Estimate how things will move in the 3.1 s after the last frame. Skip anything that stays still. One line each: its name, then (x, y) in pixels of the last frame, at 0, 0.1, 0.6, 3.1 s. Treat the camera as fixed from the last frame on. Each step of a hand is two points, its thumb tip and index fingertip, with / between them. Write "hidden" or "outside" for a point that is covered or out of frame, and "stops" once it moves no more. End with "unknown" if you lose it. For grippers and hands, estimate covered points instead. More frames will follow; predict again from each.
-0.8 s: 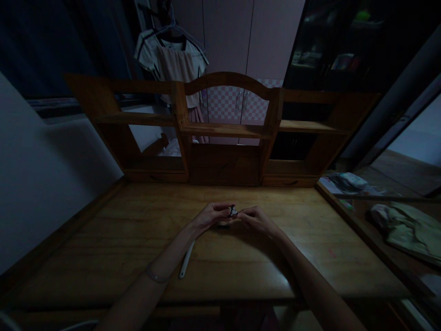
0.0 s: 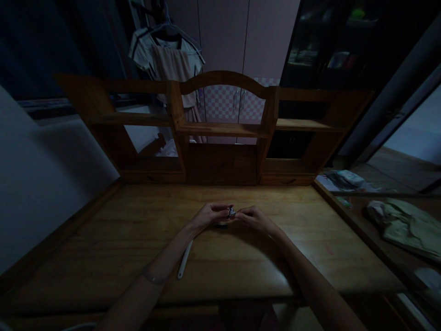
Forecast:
small black and silver metal item: (232, 211) (232, 211) (233, 210) (329, 228)
long white-handled tool: (185, 259) (185, 259) (185, 259) (325, 251)
small dark flat piece: (222, 225) (222, 225) (222, 225) (312, 221)
left hand: (229, 213)/(233, 206) (230, 211)/(232, 204) (230, 209)/(231, 204) (326, 239)/(318, 231)
right hand: (238, 215)/(235, 223) (238, 213)/(235, 220) (240, 207)/(236, 216) (328, 230)/(330, 225)

